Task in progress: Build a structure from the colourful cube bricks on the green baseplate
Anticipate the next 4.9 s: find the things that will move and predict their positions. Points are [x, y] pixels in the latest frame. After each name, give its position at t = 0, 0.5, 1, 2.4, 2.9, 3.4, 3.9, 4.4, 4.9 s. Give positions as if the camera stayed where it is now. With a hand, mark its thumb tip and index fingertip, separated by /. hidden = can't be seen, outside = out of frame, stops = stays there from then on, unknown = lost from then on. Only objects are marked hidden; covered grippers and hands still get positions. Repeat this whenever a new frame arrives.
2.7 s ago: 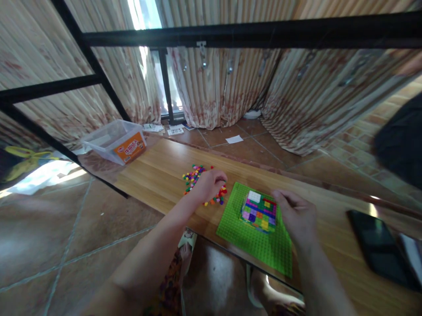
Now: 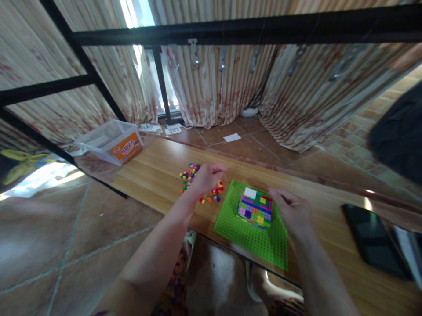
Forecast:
left hand: [223, 174]/[227, 174] [215, 196]/[222, 199] [218, 195]/[221, 198] [248, 181]/[252, 182] [257, 188]/[263, 186] [258, 189]/[264, 186] [223, 173]/[228, 172] [202, 191]/[207, 192] [217, 197]/[209, 200]
right hand: [270, 191]/[267, 192] [266, 193]/[263, 193] [264, 193]/[262, 194] [266, 195]/[264, 196] [264, 195]/[261, 196] [262, 196]/[260, 195] [280, 190]/[277, 190] [274, 188]/[271, 190] [272, 188]/[269, 190]

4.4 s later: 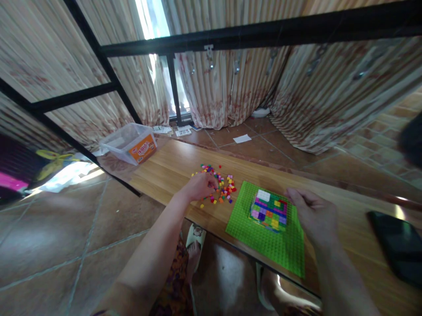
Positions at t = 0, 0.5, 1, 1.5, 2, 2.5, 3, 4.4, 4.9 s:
left hand: [214, 191]/[218, 193] [229, 198]/[221, 200] [235, 193]/[230, 196] [269, 198]/[265, 200] [275, 191]/[272, 196] [261, 189]/[264, 188] [268, 194]/[273, 194] [241, 176]/[247, 177] [211, 189]/[213, 191]
right hand: [290, 190]/[286, 192] [288, 191]/[284, 192] [287, 191]/[283, 190] [271, 195]/[264, 189] [278, 196]/[276, 192] [274, 200]/[273, 198] [270, 198]/[272, 195] [284, 193]/[280, 195] [280, 195]/[277, 196]

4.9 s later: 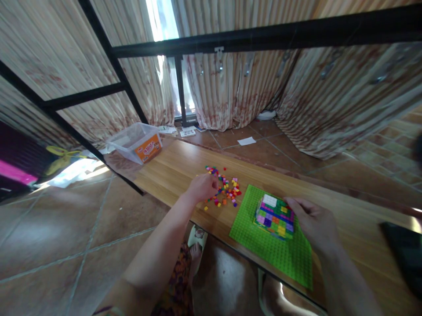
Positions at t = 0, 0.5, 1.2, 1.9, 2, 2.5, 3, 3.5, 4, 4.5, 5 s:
small green cube brick: hidden hidden [246, 188] [283, 199] [297, 197] [287, 198] [283, 205] [281, 204] [282, 203] [281, 202] hidden
left hand: [215, 191]/[217, 193] [216, 194]/[219, 194] [244, 192]/[248, 190] [263, 199]/[265, 191] [253, 194]/[255, 192] [230, 185]/[230, 189] [264, 196]/[268, 194] [269, 199]/[274, 199] [269, 199]/[274, 199] [269, 199]/[274, 201] [262, 193]/[267, 189]
right hand: [287, 200]/[283, 201] [285, 200]/[281, 201] [283, 196]/[280, 193] [287, 201]/[284, 199] [297, 199]/[294, 197] [293, 205]/[283, 199] [288, 208]/[281, 207] [284, 207]/[278, 207] [284, 204]/[279, 205] [281, 203]/[282, 201] [296, 198]/[291, 199]

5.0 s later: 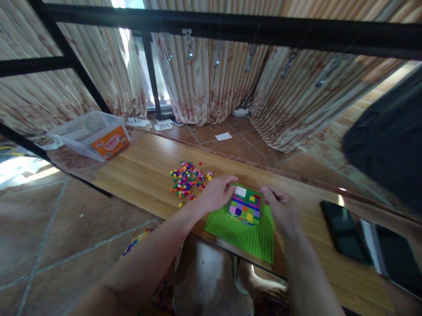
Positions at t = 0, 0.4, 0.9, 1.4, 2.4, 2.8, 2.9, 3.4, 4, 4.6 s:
small green cube brick: hidden hidden hidden hidden hidden [247, 188] [249, 188] [248, 190] [261, 192] [252, 195]
left hand: [234, 186]/[238, 182] [193, 173]/[199, 174] [198, 182]/[198, 183] [201, 185]/[202, 186] [218, 179]/[220, 182] [249, 191]/[245, 190] [252, 192]/[247, 190] [252, 191]/[247, 188] [238, 181]/[240, 183] [240, 188]/[246, 188]
right hand: [261, 188]/[258, 190] [265, 189]/[261, 191] [259, 191]/[256, 193] [258, 191]/[256, 194] [262, 188]/[257, 188] [249, 193]/[246, 190] [251, 193]/[248, 191] [249, 195]/[248, 190] [262, 195]/[259, 192] [253, 196]/[251, 195]

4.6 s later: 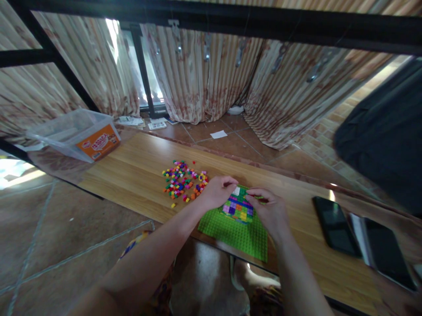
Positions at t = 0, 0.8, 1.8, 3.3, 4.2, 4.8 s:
left hand: [234, 186]/[239, 187] [235, 188]/[240, 189] [177, 173]/[181, 172] [242, 195]/[244, 196] [238, 194]/[244, 190] [237, 195]/[245, 190]
right hand: [247, 195]/[245, 193] [244, 195]/[248, 187] [258, 192]/[259, 187] [254, 189]/[254, 187] [241, 192]/[240, 186] [240, 192]/[239, 187]

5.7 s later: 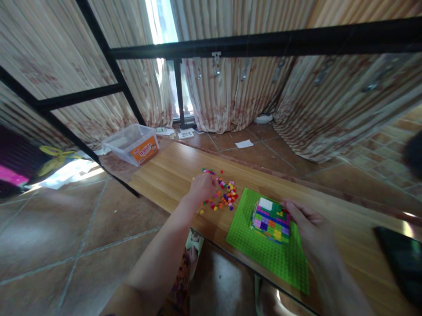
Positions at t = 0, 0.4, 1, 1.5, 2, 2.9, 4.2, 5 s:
small green cube brick: hidden hidden hidden [269, 199] [283, 206] [278, 208] hidden hidden
left hand: [212, 187]/[216, 188] [213, 190]/[218, 189] [244, 190]/[245, 193] [276, 205]/[268, 212] [260, 195]/[262, 197] [265, 203]/[268, 202] [215, 187]/[216, 189] [276, 209]/[270, 203]
right hand: [287, 203]/[283, 202] [284, 203]/[283, 202] [289, 202]/[285, 198] [273, 207]/[267, 203] [284, 210]/[282, 207] [276, 211]/[278, 207] [289, 205]/[288, 204] [273, 211]/[270, 205]

